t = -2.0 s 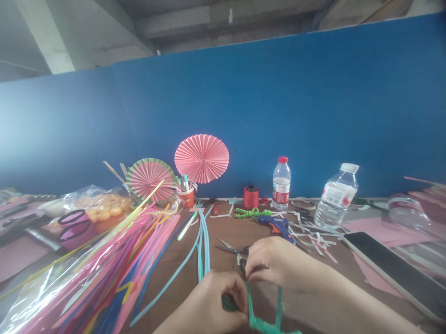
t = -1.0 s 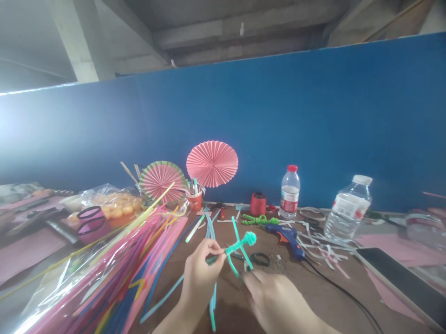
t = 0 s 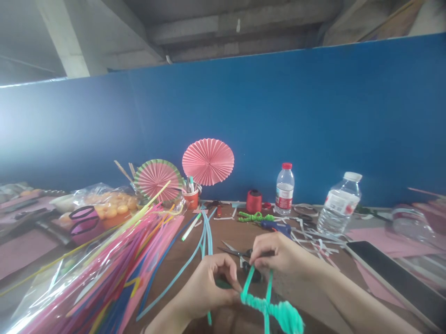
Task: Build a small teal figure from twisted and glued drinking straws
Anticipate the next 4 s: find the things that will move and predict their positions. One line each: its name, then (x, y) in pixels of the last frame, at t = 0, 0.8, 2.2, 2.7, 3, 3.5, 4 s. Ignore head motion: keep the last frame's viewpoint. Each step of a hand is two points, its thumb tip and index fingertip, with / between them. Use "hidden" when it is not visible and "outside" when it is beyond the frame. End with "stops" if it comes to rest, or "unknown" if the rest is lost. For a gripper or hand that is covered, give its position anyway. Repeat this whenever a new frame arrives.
teal pipe-cleaner figure: (265, 306) (238, 253) (240, 261) (260, 307) (250, 280) (228, 237) (245, 272)
left hand: (240, 298)/(234, 282) (217, 258)/(223, 259) (220, 263)/(225, 262) (237, 300)/(227, 283) (233, 279)/(218, 266) (211, 250)/(208, 248) (224, 271)/(231, 270)
right hand: (255, 262)/(252, 268) (258, 271)/(258, 284) (252, 256)/(260, 267) (260, 252)/(262, 259) (250, 262)/(251, 270) (244, 278)/(242, 282) (247, 257)/(252, 267)

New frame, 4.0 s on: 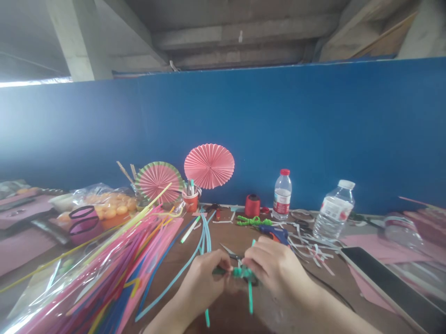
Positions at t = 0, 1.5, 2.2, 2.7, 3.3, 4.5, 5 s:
teal pipe-cleaner figure: (245, 273) (234, 244) (243, 257) (234, 244) (245, 259) (233, 257) (231, 257)
left hand: (224, 272)/(230, 271) (217, 257)/(215, 257) (224, 265)/(230, 270) (222, 258)/(218, 256) (240, 277)/(237, 269) (236, 265)/(235, 260) (232, 257)/(233, 261)
right hand: (247, 258)/(251, 269) (242, 276)/(242, 288) (258, 285)/(254, 294) (242, 281)/(237, 284) (238, 265)/(239, 267) (239, 268)/(237, 263) (247, 268)/(241, 271)

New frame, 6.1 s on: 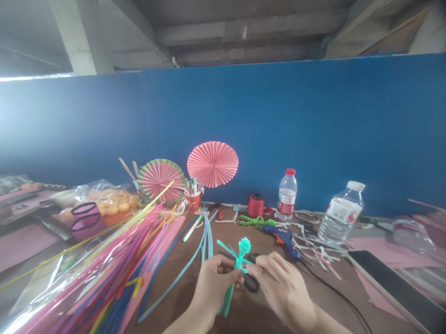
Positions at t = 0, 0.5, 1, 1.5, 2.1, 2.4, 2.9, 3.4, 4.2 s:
teal pipe-cleaner figure: (238, 265) (257, 295) (258, 292) (258, 293) (242, 262) (239, 262) (245, 268) (248, 268) (248, 267)
left hand: (242, 270)/(237, 270) (250, 306)/(248, 304) (256, 299)/(247, 294) (260, 305)/(248, 294) (245, 268)/(240, 261) (243, 267)/(238, 264) (251, 273)/(240, 276) (250, 277)/(248, 280) (251, 276)/(248, 276)
right hand: (256, 273)/(249, 271) (257, 277)/(256, 290) (258, 274)/(252, 270) (252, 282)/(252, 278) (249, 274)/(248, 279) (253, 275)/(247, 278) (255, 279)/(253, 275) (253, 277)/(255, 279) (250, 274)/(249, 273)

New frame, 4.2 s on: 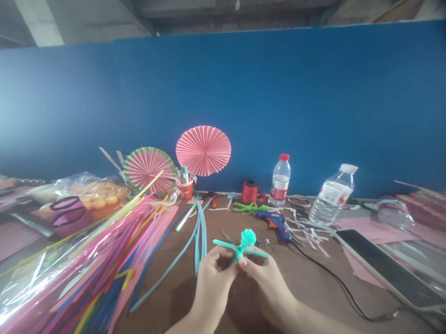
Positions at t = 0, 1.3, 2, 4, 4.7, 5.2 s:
teal pipe-cleaner figure: (240, 253) (245, 254) (233, 249) (238, 242) (239, 242) (245, 245)
teal pipe cleaner: hidden hidden hidden (196, 257) (195, 243) (203, 256)
light blue pipe cleaner: (197, 243) (197, 243) (197, 243) (184, 225) (182, 236) (182, 236)
left hand: (242, 262)/(239, 263) (246, 263)/(240, 271) (226, 246)/(232, 245) (177, 238)/(179, 240) (193, 257)/(194, 261) (184, 269)/(198, 260)
right hand: (241, 261)/(240, 259) (242, 255)/(243, 262) (234, 263)/(229, 267) (241, 252)/(240, 263) (241, 255)/(240, 258) (246, 251)/(245, 252)

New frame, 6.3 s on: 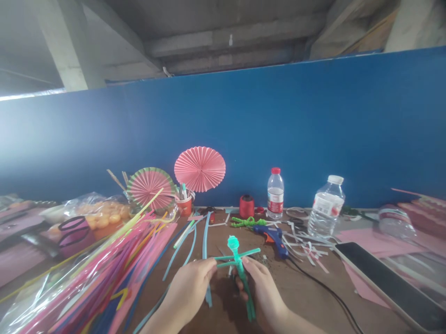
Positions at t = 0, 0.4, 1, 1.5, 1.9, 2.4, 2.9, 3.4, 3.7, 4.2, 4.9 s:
teal pipe-cleaner figure: (239, 263) (239, 264) (238, 264) (240, 266) (237, 268) (225, 292) (221, 297) (238, 263) (239, 263) (234, 263) (233, 264)
teal pipe cleaner: (223, 265) (225, 265) (226, 267) (228, 268) (209, 272) (207, 273) (227, 270) (225, 228) (228, 233) (230, 230) (245, 249)
left hand: (214, 267)/(213, 282) (217, 268)/(215, 285) (217, 269)/(216, 285) (221, 270)/(227, 271) (219, 269)/(224, 273) (219, 277)/(222, 282) (229, 270)/(229, 268) (207, 244)/(209, 251) (235, 266)/(236, 266) stops
right hand: (244, 257)/(241, 271) (244, 257)/(240, 273) (239, 258)/(237, 275) (241, 259)/(237, 275) (240, 261)/(235, 279) (228, 288)/(232, 310) (229, 299)/(232, 317) (240, 260)/(236, 276) (241, 258)/(233, 272) (236, 266)/(227, 268) (235, 267)/(237, 273)

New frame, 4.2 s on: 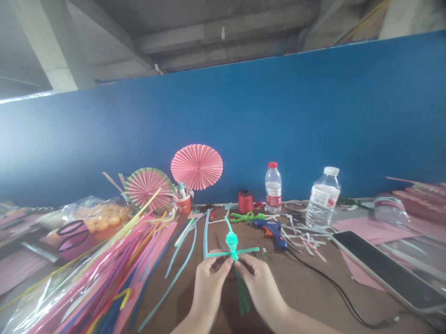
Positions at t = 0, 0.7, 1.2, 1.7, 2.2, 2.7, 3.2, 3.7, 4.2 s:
teal pipe-cleaner figure: (234, 258) (233, 259) (233, 259) (231, 259) (230, 260) (226, 257) (225, 255) (240, 274) (247, 286)
teal pipe cleaner: (229, 226) (244, 244) (243, 243) (247, 243) (253, 242) (265, 251) (256, 306) (248, 275) (247, 250)
left hand: (231, 259)/(234, 256) (232, 260)/(236, 258) (232, 261)/(234, 259) (231, 259)/(232, 260) (235, 259)/(242, 259) (227, 254)/(233, 256) (225, 254)/(225, 261) (237, 278)/(236, 283) (237, 295)/(242, 300)
right hand: (235, 261)/(227, 263) (235, 261)/(237, 268) (235, 262)/(238, 268) (234, 263)/(234, 268) (233, 265)/(235, 268) (242, 257)/(242, 259) (243, 280)/(233, 275) (242, 269)/(232, 273) (246, 253)/(243, 263)

